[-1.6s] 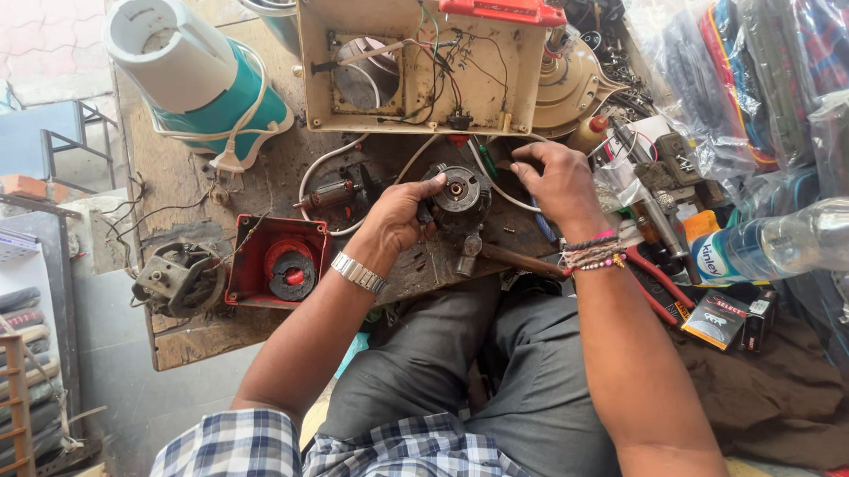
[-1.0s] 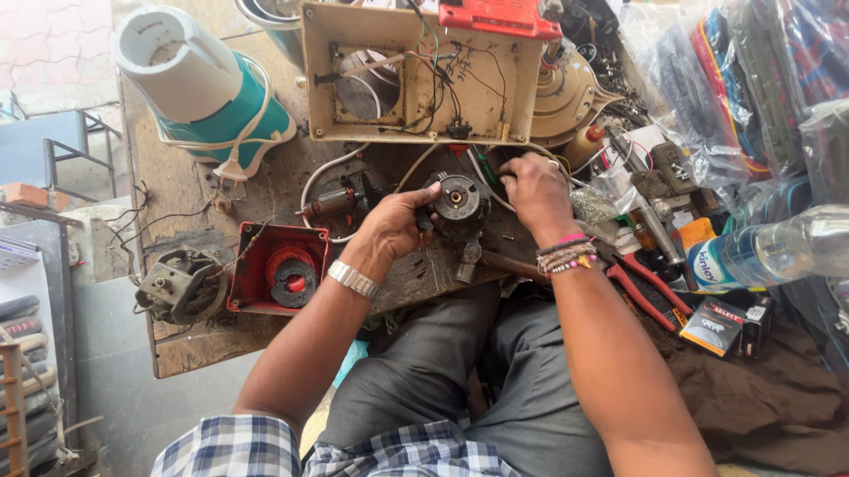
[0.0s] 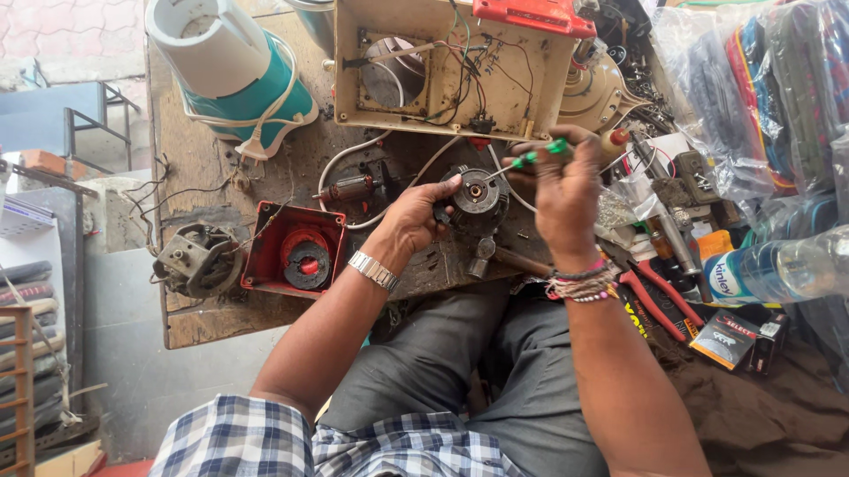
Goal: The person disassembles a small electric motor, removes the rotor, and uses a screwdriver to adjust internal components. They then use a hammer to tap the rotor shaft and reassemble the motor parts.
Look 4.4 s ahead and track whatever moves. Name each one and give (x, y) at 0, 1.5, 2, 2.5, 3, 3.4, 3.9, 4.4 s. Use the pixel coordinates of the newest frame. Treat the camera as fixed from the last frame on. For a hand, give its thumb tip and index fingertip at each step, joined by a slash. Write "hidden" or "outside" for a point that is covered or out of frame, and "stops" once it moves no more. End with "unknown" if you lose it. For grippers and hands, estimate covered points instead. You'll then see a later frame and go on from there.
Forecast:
green-handled screwdriver: (528, 159) (480, 168) stops
right hand: (539, 146)/(550, 126) (471, 174)/(453, 137) (471, 168)/(461, 136) (475, 168)/(456, 132) (472, 176)/(456, 137) (474, 177)/(455, 141) (474, 171)/(463, 125) (467, 169)/(455, 129)

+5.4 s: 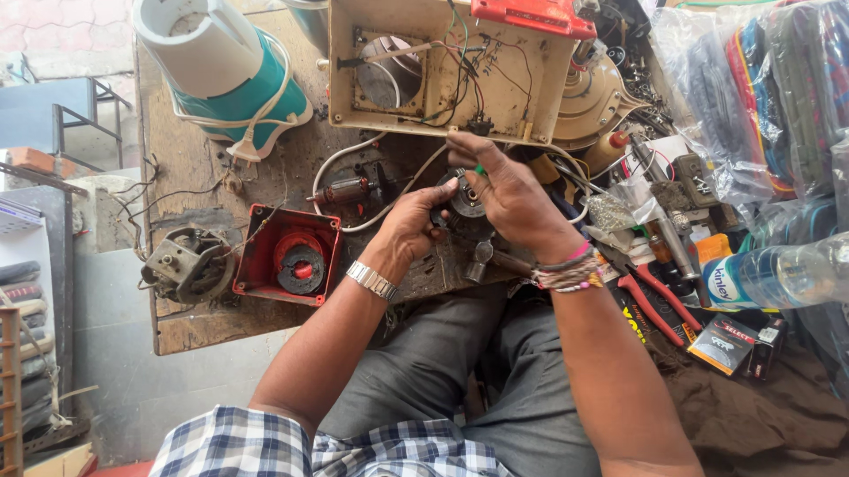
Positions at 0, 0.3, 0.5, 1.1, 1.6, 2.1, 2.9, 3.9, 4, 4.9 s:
green-handled screwdriver: (478, 170) (476, 172) (477, 165) (467, 176) (482, 166) (505, 194) (486, 165) (558, 194) (556, 209) (527, 200)
right hand: (462, 176)/(451, 131) (470, 178)/(455, 140) (472, 170)/(458, 125) (464, 184)/(444, 152) (469, 173)/(468, 135) (511, 203)/(515, 173) (473, 170)/(482, 153) (551, 212)/(566, 191) (548, 224)/(558, 203) (661, 245)/(673, 224)

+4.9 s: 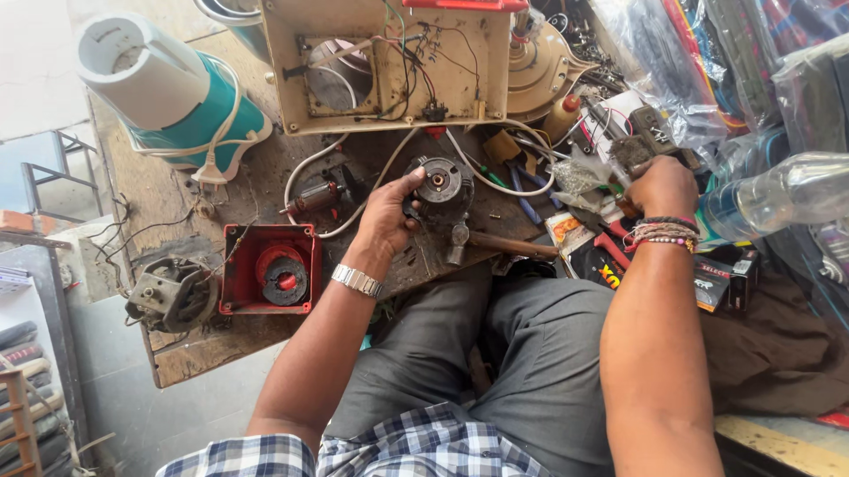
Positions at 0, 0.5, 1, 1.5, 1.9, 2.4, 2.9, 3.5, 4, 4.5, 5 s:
steel tubular socket spanner: (626, 183) (626, 181) (479, 161) (439, 147) (427, 141) (416, 141) (427, 142) (427, 147) (418, 148) (428, 140) (438, 146)
right hand: (627, 199)/(636, 177) (619, 167)/(633, 152) (495, 165)/(506, 144) (444, 163)/(447, 122) (437, 149)/(443, 110) (430, 151)/(425, 106) (433, 156)/(440, 103) (431, 155)/(445, 106) (419, 162)/(421, 115) (432, 157)/(430, 108) (439, 161)/(442, 117)

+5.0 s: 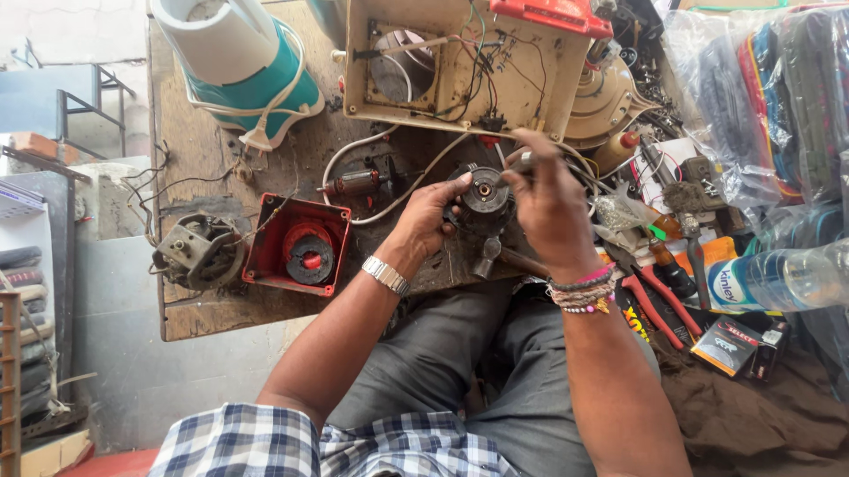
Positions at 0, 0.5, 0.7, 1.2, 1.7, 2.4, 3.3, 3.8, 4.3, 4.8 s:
green-handled screwdriver: (538, 194) (538, 194) (538, 194) (538, 194) (538, 194) (538, 194) (541, 156) (498, 161) (497, 157) (493, 154)
steel tubular socket spanner: (520, 160) (520, 158) (500, 159) (502, 160) (567, 148) hidden (654, 188) stops
right hand: (505, 173)/(523, 130) (503, 168)/(524, 127) (485, 171)/(499, 128) (488, 173)/(501, 130) (556, 151)/(592, 109) (614, 185)/(623, 174) (535, 160)/(544, 143) (487, 170)/(495, 127) (486, 167)/(492, 127) (483, 158)/(478, 126)

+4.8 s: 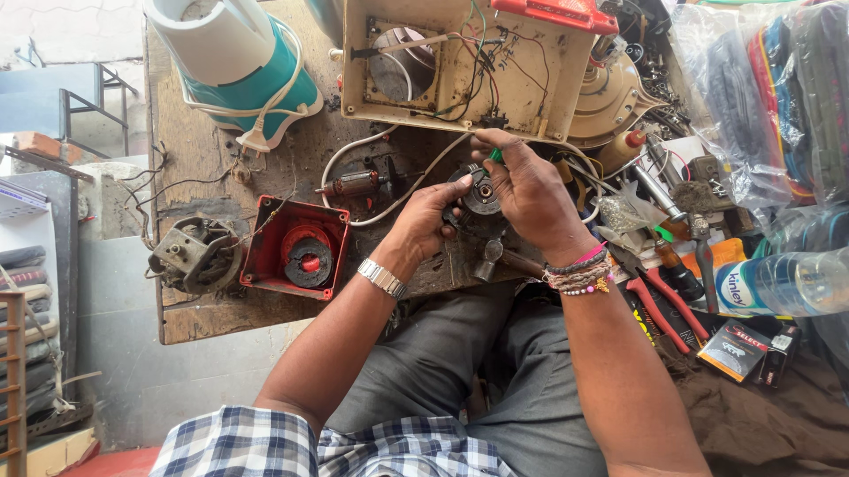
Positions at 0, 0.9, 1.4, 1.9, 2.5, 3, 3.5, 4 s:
green-handled screwdriver: (495, 156) (490, 163) (487, 163) (493, 165) (491, 165) (496, 162) (559, 224) (525, 216)
right hand: (484, 160)/(479, 128) (478, 166)/(474, 128) (476, 168)/(472, 130) (475, 169)/(470, 132) (480, 169)/(467, 133) (488, 168)/(479, 131) (549, 242)/(557, 222) (533, 242)/(537, 234)

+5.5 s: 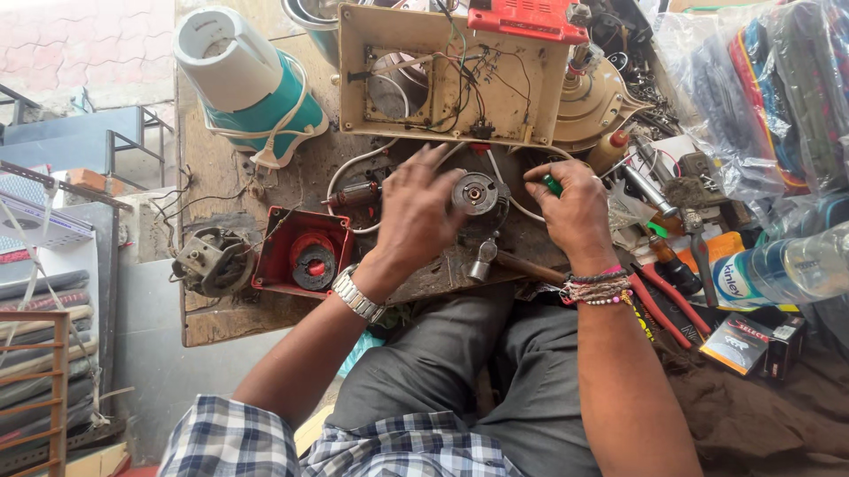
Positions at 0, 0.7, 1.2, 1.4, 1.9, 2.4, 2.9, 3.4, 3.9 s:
green-handled screwdriver: (550, 184) (526, 173) (517, 162) (521, 159) stops
left hand: (469, 208)/(459, 169) (487, 172)/(488, 171) (483, 149)/(472, 164) (482, 146)/(476, 161) (482, 151)/(473, 170) (483, 161)/(483, 158) (490, 160)/(472, 175) (485, 181)/(479, 174) (489, 167)/(483, 164)
right hand: (529, 183)/(534, 172) (494, 173)/(496, 168) (491, 154)/(491, 166) (494, 161)/(493, 158) (493, 156)/(490, 162) (495, 165)/(493, 161) (496, 162)/(504, 151) (492, 170)/(486, 163) (496, 161)/(495, 161)

